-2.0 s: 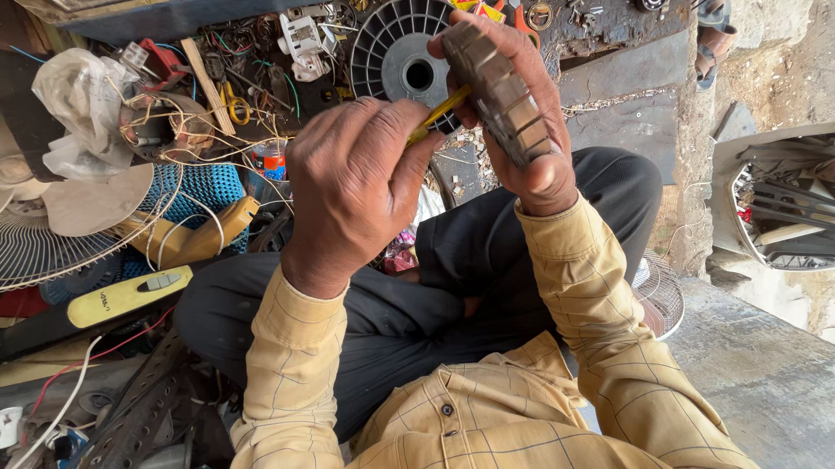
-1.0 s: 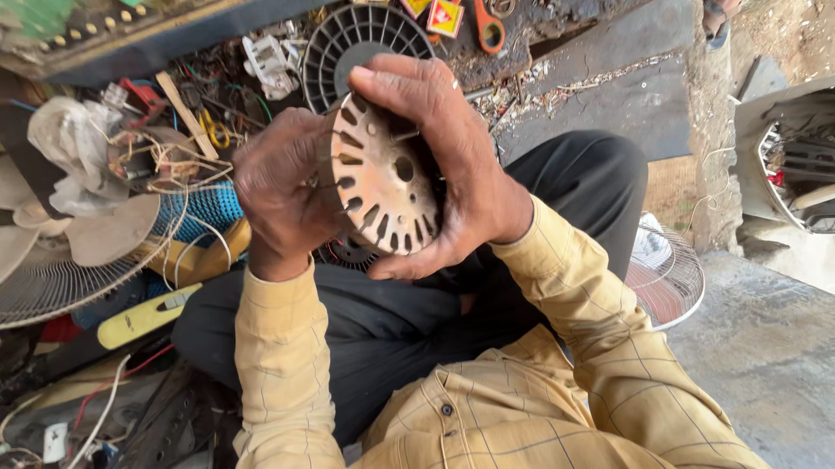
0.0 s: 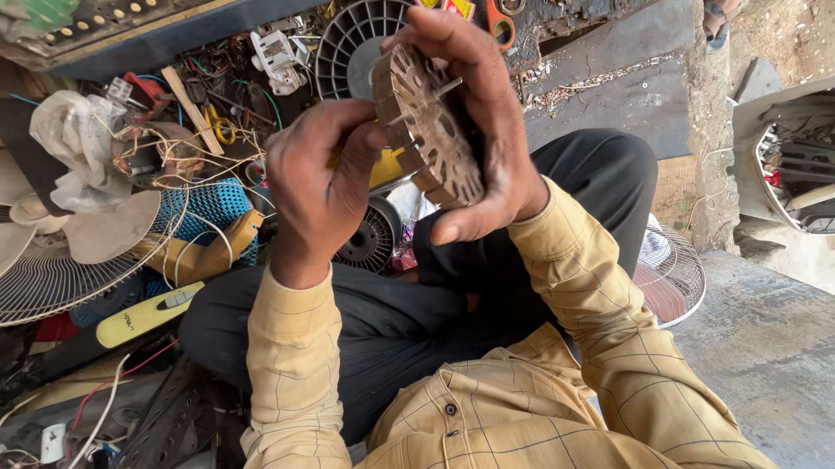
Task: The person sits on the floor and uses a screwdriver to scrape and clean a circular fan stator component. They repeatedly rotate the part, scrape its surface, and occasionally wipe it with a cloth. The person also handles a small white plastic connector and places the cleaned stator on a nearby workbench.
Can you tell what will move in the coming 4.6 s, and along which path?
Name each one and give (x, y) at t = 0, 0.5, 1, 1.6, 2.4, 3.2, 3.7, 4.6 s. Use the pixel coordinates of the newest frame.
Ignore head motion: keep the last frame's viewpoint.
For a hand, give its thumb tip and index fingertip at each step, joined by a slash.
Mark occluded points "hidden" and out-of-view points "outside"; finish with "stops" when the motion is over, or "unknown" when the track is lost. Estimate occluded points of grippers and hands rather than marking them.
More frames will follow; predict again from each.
round slotted metal fan stator: (428, 125) (421, 134) (649, 20) (504, 70) (464, 70) (426, 99) (419, 116) (423, 106)
yellow screwdriver: (342, 154) (324, 128) (306, 102) (369, 155) (426, 138) (423, 144) (382, 173) (405, 148)
left hand: (385, 123)/(371, 106) (393, 129)/(396, 113) (315, 98)/(325, 102) (385, 164)/(361, 125) (418, 157)/(417, 137) (432, 152)/(420, 137) (427, 163)/(423, 128) (430, 155)/(434, 127)
right hand: (436, 246)/(435, 29) (431, 239)/(437, 11) (731, 64)/outside (625, 34)/(457, 39) (553, 104)/(431, 25) (445, 208)/(422, 38) (396, 221)/(429, 21) (413, 205)/(420, 30)

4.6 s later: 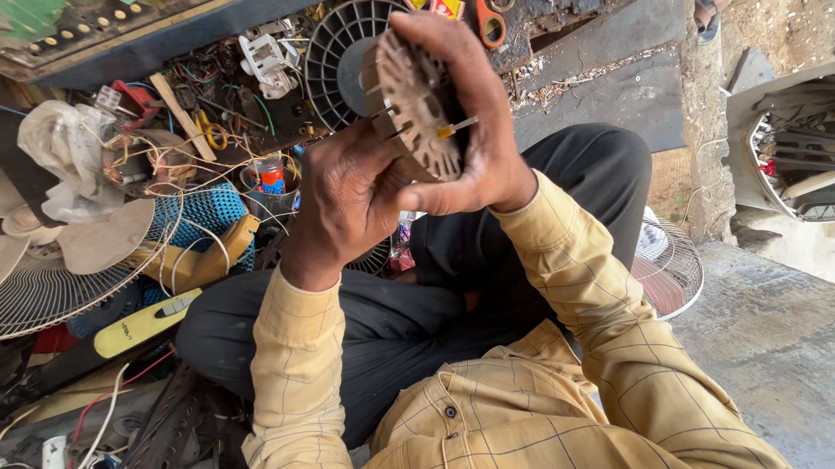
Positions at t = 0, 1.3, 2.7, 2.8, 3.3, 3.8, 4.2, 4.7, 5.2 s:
round slotted metal fan stator: (415, 107) (440, 99) (450, 89) (436, 92) (414, 144) (387, 161) (408, 122) outside (390, 77)
yellow screwdriver: (398, 150) (387, 124) (402, 108) (403, 107) (347, 159) (318, 170) (353, 129) (271, 92) (319, 89)
left hand: (423, 155)/(427, 127) (395, 127)/(385, 118) (404, 131)/(396, 92) (400, 132)/(395, 86) (385, 148)/(376, 136) (366, 152)/(361, 105) (366, 125)/(367, 121) (300, 89)/(295, 95) (360, 86)/(352, 74)
right hand: (408, 206)/(409, 30) (483, 196)/(403, 30) (496, 179)/(415, 23) (483, 185)/(406, 26) (424, 261)/(394, 69) (391, 271)/(363, 74) (416, 229)/(405, 48) (671, 16)/outside (356, 139)/(391, 5)

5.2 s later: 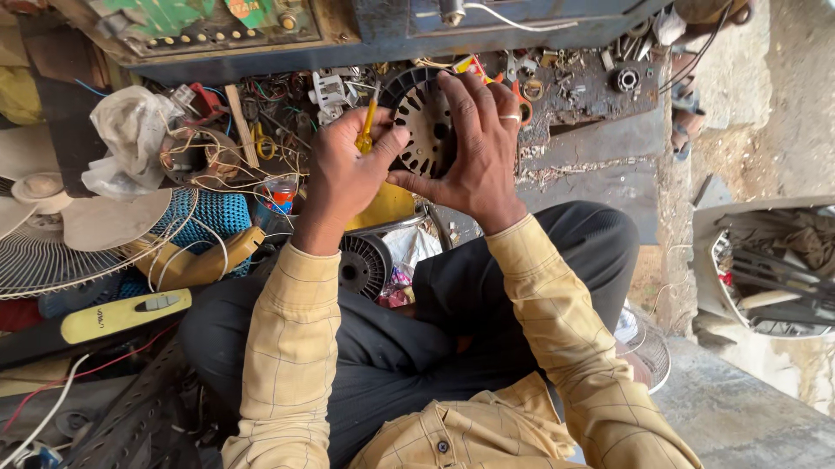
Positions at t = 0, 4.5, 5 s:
round slotted metal fan stator: (431, 129) (406, 112) (406, 112)
yellow screwdriver: (367, 126) (340, 108) (334, 106)
left hand: (403, 131)/(396, 120) (384, 93)/(357, 87) unknown

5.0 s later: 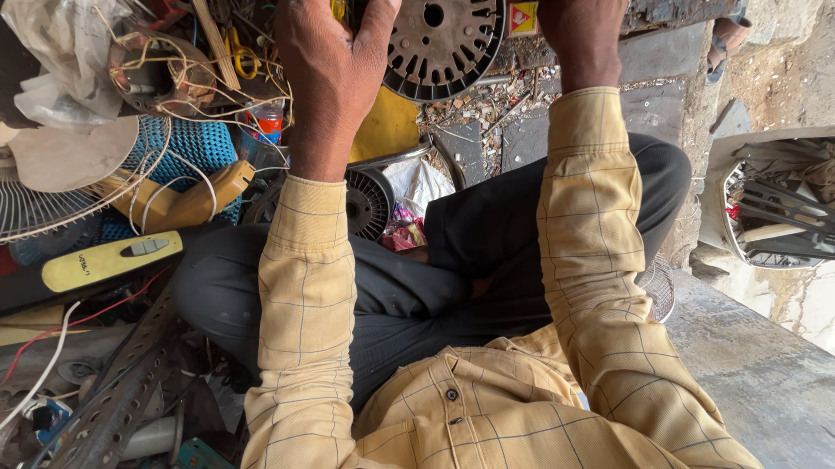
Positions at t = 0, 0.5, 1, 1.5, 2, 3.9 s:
yellow screwdriver: (330, 6) (323, 2) (458, 87) (516, 133) (572, 131) hidden

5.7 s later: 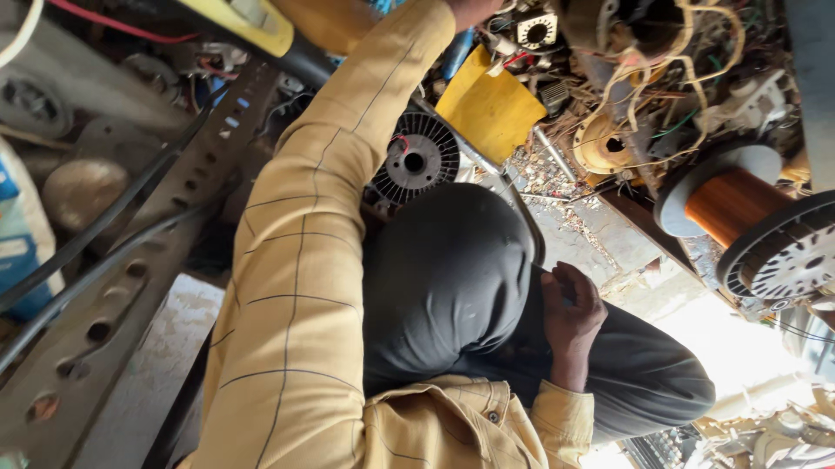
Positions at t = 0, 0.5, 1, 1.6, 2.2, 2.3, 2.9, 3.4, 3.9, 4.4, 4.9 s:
yellow screwdriver: hidden hidden hidden outside (658, 99) (656, 96) (685, 76) (670, 84) (670, 81) (671, 81) (678, 84)
right hand: (547, 277)/(563, 265) (534, 280)/(550, 268) (519, 269)/(537, 257) (510, 264)/(530, 249) (656, 224)/(634, 203) (669, 230)/(645, 208) (683, 141)/(727, 126) (716, 147)/(787, 117) (718, 159)/(790, 132) (711, 163)/(764, 133) (718, 161)/(734, 154)

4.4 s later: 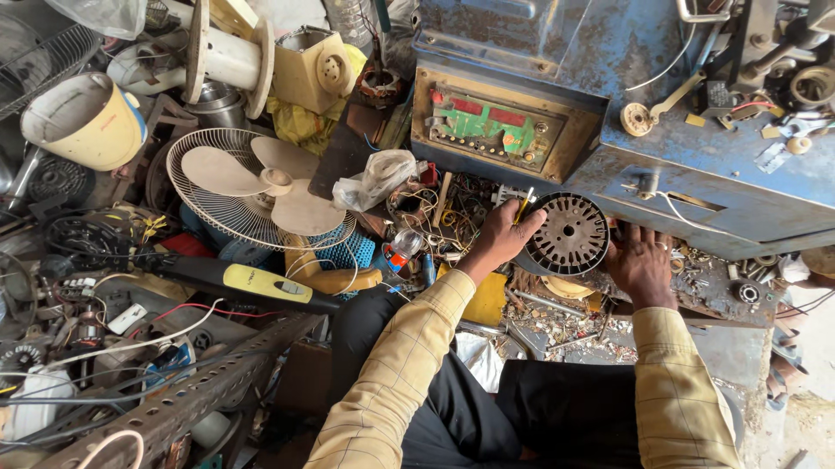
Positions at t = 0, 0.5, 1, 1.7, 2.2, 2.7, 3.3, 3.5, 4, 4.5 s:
yellow screwdriver: (521, 211) (523, 210) (521, 211) (510, 207) (563, 278) (542, 266) (532, 260) (529, 262) (533, 238) (527, 215)
small white plastic connector: hidden (622, 234) (630, 249) (642, 273) (590, 283) (581, 279) (580, 278) (578, 278) hidden hidden
left hand: (543, 214)/(529, 221) (544, 215)/(531, 219) (544, 215)/(530, 220) (540, 211)/(520, 214) (579, 289)/(598, 272) (575, 284)/(575, 272) (566, 286)/(572, 266) (564, 280)/(572, 268) (561, 247)/(567, 231) (544, 223)/(530, 199)
right hand: (603, 233)/(627, 201) (615, 230)/(621, 221) (614, 229)/(619, 229) (641, 276)/(638, 262) (592, 296)/(583, 280) (595, 293)/(592, 280) (587, 291)/(596, 273) (587, 296)/(595, 276) (682, 259)/(663, 248) (586, 267)/(604, 235)

